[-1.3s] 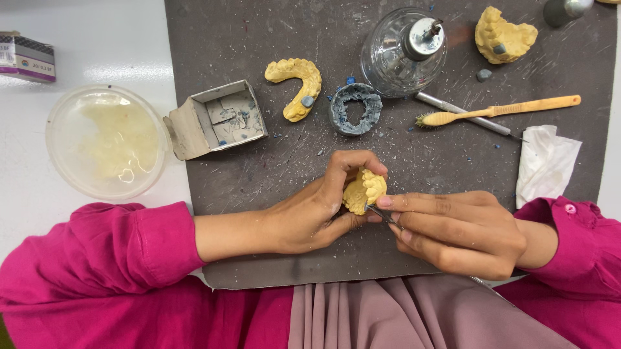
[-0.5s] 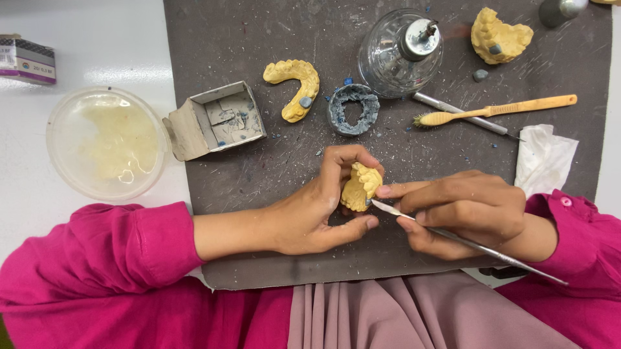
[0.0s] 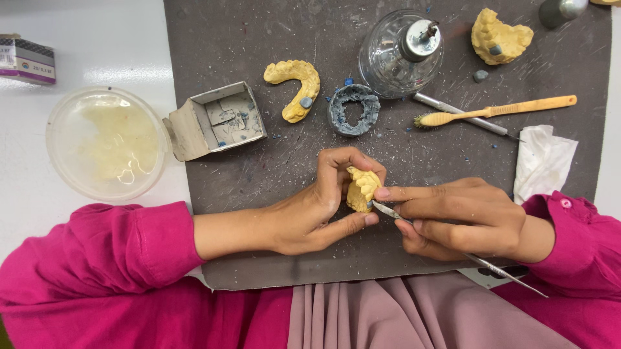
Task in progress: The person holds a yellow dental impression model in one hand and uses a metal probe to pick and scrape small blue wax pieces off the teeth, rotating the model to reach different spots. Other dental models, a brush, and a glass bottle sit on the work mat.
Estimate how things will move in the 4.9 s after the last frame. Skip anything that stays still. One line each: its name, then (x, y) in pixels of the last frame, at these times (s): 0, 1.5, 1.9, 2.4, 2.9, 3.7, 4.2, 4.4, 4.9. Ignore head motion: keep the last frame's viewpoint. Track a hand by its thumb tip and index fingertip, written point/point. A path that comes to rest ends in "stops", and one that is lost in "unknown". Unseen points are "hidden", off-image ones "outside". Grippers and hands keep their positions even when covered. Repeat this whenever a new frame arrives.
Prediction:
yellow dental model with blue wax tooth: (362, 189) (361, 190) (360, 189) (360, 188) (360, 168) (358, 154) (359, 146) (361, 145) (381, 131)
metal wax carving probe: (460, 250) (459, 252) (456, 249) (457, 250) (502, 153) (480, 126) (479, 119) (481, 117) (500, 109)
left hand: (371, 218)/(367, 166) (372, 217)/(365, 169) (370, 215)/(366, 167) (369, 214)/(364, 165) (359, 196)/(380, 142) (351, 177)/(379, 125) (354, 166)/(379, 118) (354, 165)/(379, 117) (373, 153)/(400, 103)
right hand: (397, 220)/(424, 225) (394, 220)/(418, 223) (396, 221)/(412, 224) (393, 220)/(418, 224) (447, 129)/(461, 130) (424, 105)/(439, 102) (421, 99)/(436, 96) (424, 99)/(440, 96) (449, 93)/(465, 99)

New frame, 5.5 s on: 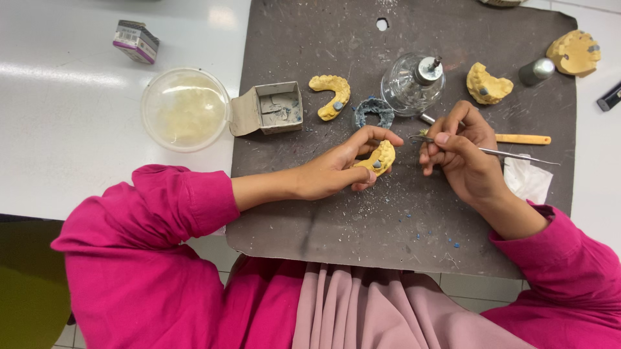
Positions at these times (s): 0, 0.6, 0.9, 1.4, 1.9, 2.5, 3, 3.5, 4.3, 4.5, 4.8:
yellow dental model with blue wax tooth: (379, 159) (371, 167) (372, 170) (373, 170) (373, 170) (371, 171) (371, 171) (371, 170) (369, 171) (369, 171) (371, 177)
metal wax carving probe: (485, 150) (445, 223) (444, 225) (437, 228) (437, 228) (436, 228) (432, 228) (432, 228) (430, 228) (431, 231) (434, 237)
left hand: (370, 177)/(397, 140) (369, 186)/(389, 148) (366, 189)/(396, 150) (371, 191)/(397, 151) (372, 188)/(394, 149) (370, 189)/(394, 150) (372, 190)/(393, 150) (373, 188)/(394, 149) (370, 190)/(392, 151) (372, 190)/(393, 151) (370, 193)/(399, 158)
right hand: (442, 134)/(453, 133) (397, 199)/(415, 199) (395, 195)/(412, 196) (391, 199)/(404, 196) (390, 199)/(403, 196) (389, 201)/(402, 199) (389, 201)/(401, 199) (387, 199)/(399, 197) (386, 198)/(399, 199) (388, 201)/(400, 200) (388, 208)/(407, 212)

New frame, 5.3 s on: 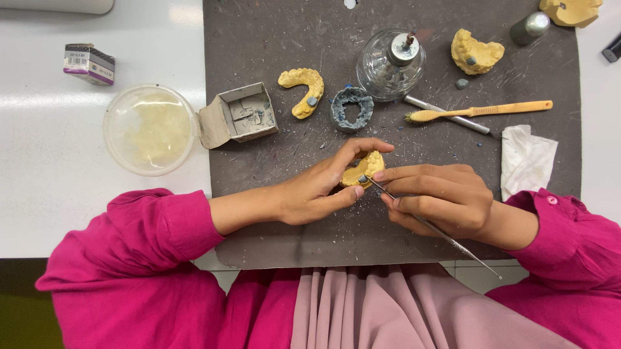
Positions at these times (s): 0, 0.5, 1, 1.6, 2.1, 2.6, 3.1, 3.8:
yellow dental model with blue wax tooth: (364, 171) (363, 170) (365, 171) (365, 169) (362, 172) (373, 169) (364, 158) (361, 161)
metal wax carving probe: (433, 227) (433, 225) (435, 228) (456, 211) (442, 214) (481, 182) (448, 208) (438, 211)
left hand: (359, 193)/(386, 147) (360, 192)/(386, 145) (362, 192)/(387, 145) (360, 177)/(392, 141) (362, 194)/(391, 143) (367, 187)/(387, 159) (362, 175)/(363, 153) (363, 178)/(365, 154)
right hand: (384, 199)/(398, 200) (384, 194)/(397, 199) (385, 197)/(397, 199) (421, 203)/(415, 183) (393, 207)/(402, 186) (452, 138)/(474, 118) (396, 180)/(415, 174) (389, 182)/(403, 178)

